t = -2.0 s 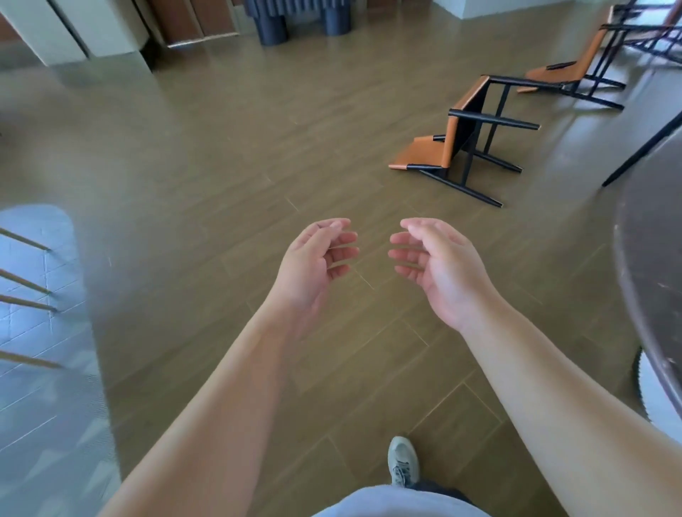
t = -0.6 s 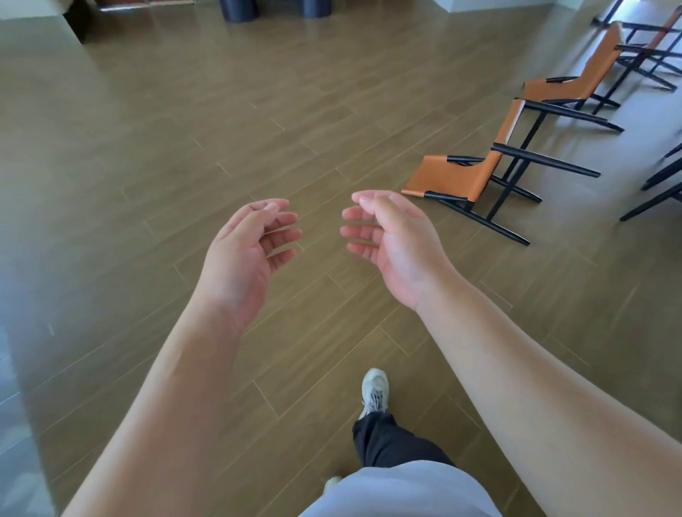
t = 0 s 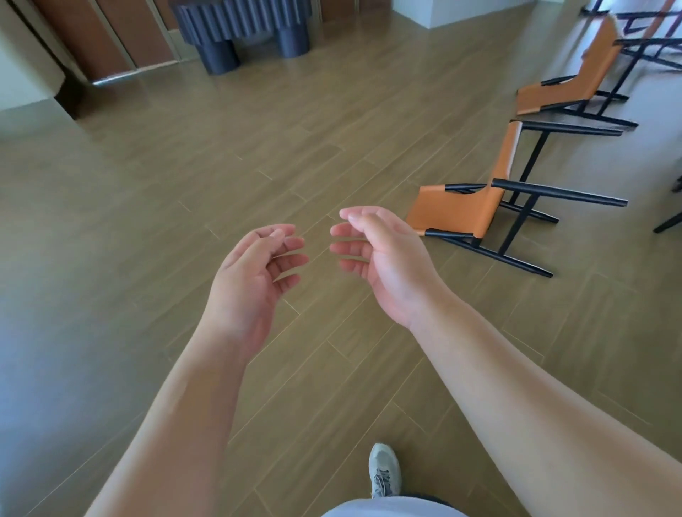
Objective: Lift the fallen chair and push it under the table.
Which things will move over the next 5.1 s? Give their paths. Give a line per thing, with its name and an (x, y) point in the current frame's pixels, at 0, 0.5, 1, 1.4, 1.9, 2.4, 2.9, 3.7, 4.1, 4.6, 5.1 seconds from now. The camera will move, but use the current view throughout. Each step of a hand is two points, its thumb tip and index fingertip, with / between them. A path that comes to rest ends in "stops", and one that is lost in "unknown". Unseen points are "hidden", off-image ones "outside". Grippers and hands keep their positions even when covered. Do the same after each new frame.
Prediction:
left hand: (277, 236)/(294, 229) (310, 163)/(322, 160) (278, 92)/(287, 90) (258, 57)/(267, 57) (268, 42)/(276, 44) (301, 4)/(308, 8) outside outside outside outside outside
right hand: (350, 216)/(339, 216) (365, 150)/(357, 151) (313, 85)/(309, 87) (294, 58)/(291, 59) (305, 44)/(302, 44) (330, 9)/(326, 7) (337, 0)/outside outside outside outside outside

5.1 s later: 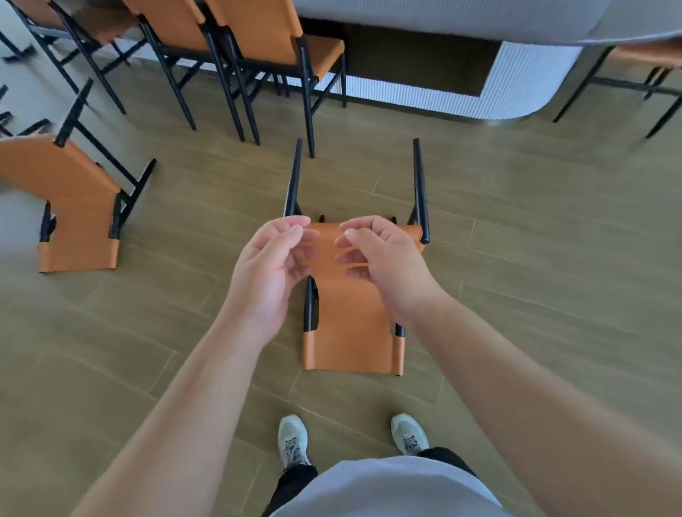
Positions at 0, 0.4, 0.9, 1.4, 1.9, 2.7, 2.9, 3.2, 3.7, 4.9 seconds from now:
left hand: (298, 232)/(311, 222) (253, 224)/(268, 219) (308, 247)/(317, 245) (342, 303)/(346, 301) (345, 325)/(348, 326) (339, 373)/(352, 352) (335, 374)/(350, 350) (334, 375)/(351, 352) (333, 370)/(352, 350) (326, 293)/(347, 269)
right hand: (349, 233)/(337, 229) (305, 250)/(300, 245) (347, 258)/(341, 256) (367, 307)/(363, 305) (362, 329)/(361, 329) (368, 370)/(361, 349) (370, 370)/(363, 348) (373, 372)/(364, 348) (374, 372)/(363, 349) (381, 299)/(366, 276)

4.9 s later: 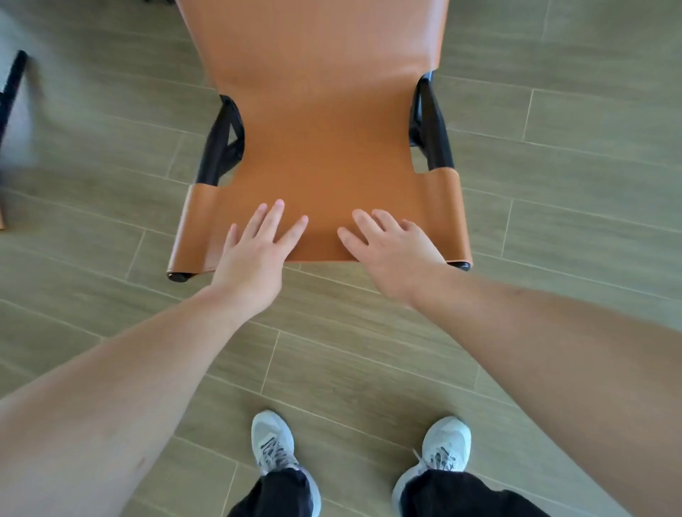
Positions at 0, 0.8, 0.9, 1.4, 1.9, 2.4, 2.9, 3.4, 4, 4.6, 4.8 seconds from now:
left hand: (262, 263)/(299, 208) (156, 7)/outside outside outside outside outside outside outside outside outside outside
right hand: (378, 266)/(342, 218) outside outside outside outside outside outside outside outside outside outside

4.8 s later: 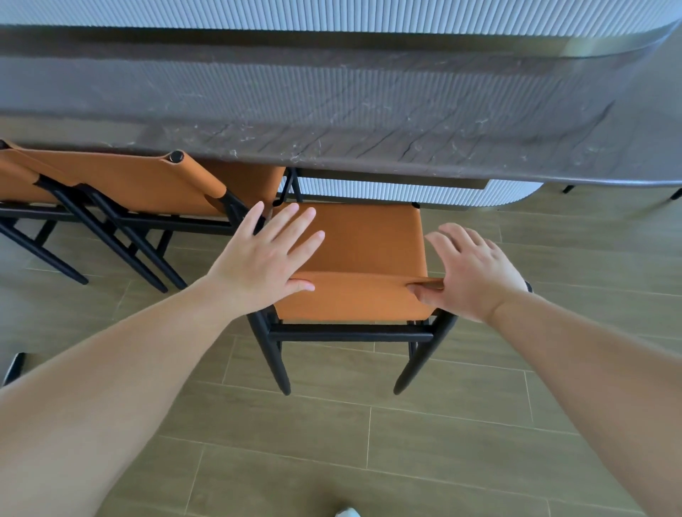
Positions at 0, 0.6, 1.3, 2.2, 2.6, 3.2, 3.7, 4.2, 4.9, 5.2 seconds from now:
left hand: (309, 283)/(313, 227) (306, 189)/(311, 126) (252, 151)/(260, 100) (246, 123)/(260, 99) (265, 123)/(270, 95) (272, 126)/(274, 105) (270, 131)/(270, 124) (263, 126)/(270, 100) (279, 146)/(280, 115) (282, 144)/(282, 114)
right hand: (412, 288)/(431, 239) (401, 208)/(426, 166) (340, 161)/(362, 125) (328, 143)/(352, 121) (348, 138)/(370, 110) (355, 133)/(374, 104) (354, 145)/(376, 118) (343, 145)/(367, 117) (362, 158)/(384, 119) (365, 156)/(386, 117)

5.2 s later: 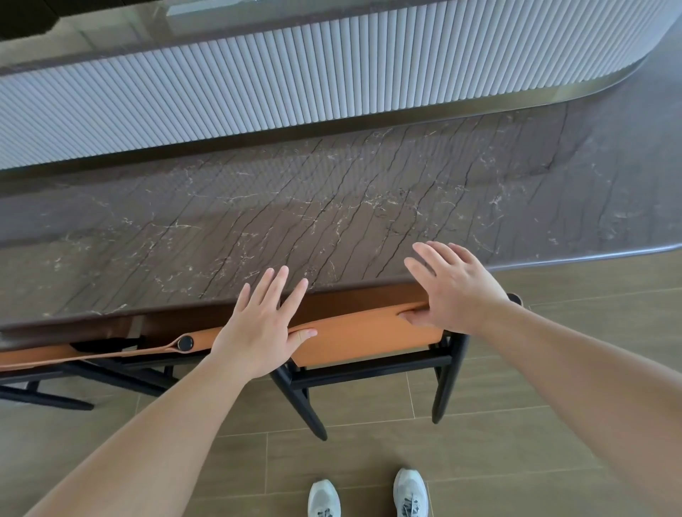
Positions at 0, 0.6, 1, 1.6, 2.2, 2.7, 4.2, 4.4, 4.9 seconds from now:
left hand: (312, 328)/(298, 280) (301, 349)/(291, 307) (280, 341)/(274, 292) (345, 330)/(323, 281) (348, 336)/(338, 285) (319, 324)/(308, 277) (336, 308)/(323, 287) (292, 304)/(294, 295) (144, 424)/(157, 399)
right hand: (406, 318)/(417, 263) (393, 353)/(410, 305) (370, 347)/(392, 306) (427, 312)/(441, 264) (434, 326)/(446, 277) (404, 321)/(418, 277) (368, 298)/(375, 272) (355, 290)/(354, 290) (234, 378)/(230, 380)

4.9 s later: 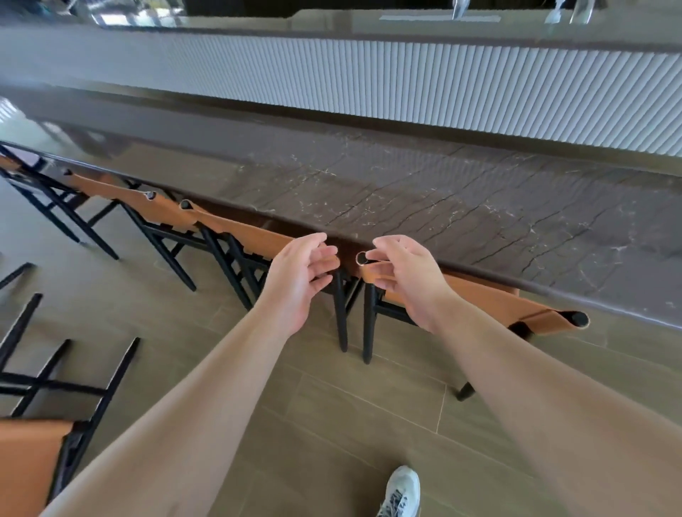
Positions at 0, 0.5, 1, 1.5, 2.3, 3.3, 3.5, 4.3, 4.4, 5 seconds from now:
left hand: (321, 239)/(323, 237) (40, 408)/(74, 385) outside outside outside outside outside outside outside outside
right hand: (378, 240)/(371, 244) (141, 367)/(139, 367) outside outside outside outside outside outside outside outside

